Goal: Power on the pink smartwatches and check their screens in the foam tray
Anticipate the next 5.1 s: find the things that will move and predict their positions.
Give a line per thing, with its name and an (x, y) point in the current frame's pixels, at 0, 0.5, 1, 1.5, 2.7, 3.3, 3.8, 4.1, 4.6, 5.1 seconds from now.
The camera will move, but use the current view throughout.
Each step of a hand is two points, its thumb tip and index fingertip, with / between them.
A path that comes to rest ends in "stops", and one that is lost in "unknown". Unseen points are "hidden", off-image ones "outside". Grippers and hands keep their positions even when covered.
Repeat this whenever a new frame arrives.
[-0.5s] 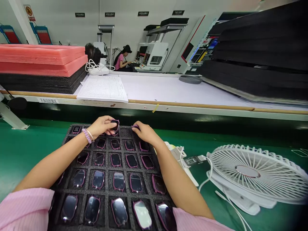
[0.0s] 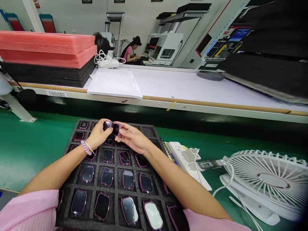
pink smartwatch: (107, 125) (110, 128) (111, 128) (111, 128) (112, 128) (112, 128) (111, 127) (115, 126) (118, 128) (118, 129)
pink smartwatch: (116, 129) (120, 128) (120, 129) (121, 129) (122, 129) (122, 130) (123, 129) (126, 128) stops
left hand: (112, 128)/(111, 123) (113, 131)/(112, 124) (114, 132)/(113, 124) (114, 132)/(114, 124) (115, 132)/(114, 124) (115, 132)/(114, 124) (115, 128)/(112, 122) (112, 125)/(113, 121) (116, 132)/(115, 125) (117, 134)/(116, 126)
right hand: (118, 131)/(113, 123) (123, 132)/(117, 123) (124, 132)/(117, 124) (124, 133)/(117, 125) (124, 133)/(118, 125) (124, 133)/(118, 125) (123, 130)/(118, 123) (125, 128)/(122, 123) (124, 134)/(122, 125) (123, 133)/(122, 125)

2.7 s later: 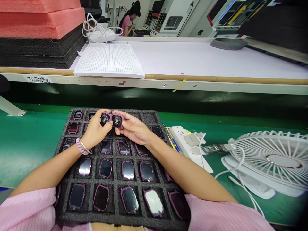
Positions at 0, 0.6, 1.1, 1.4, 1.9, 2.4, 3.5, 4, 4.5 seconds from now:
pink smartwatch: (105, 119) (105, 118) (103, 117) (107, 117) (110, 119) stops
pink smartwatch: (117, 120) (117, 120) (118, 118) (122, 118) stops
left hand: (111, 122)/(110, 113) (111, 122)/(110, 113) (111, 118)/(107, 110) (107, 114)/(108, 109) (112, 122)/(111, 114) stops

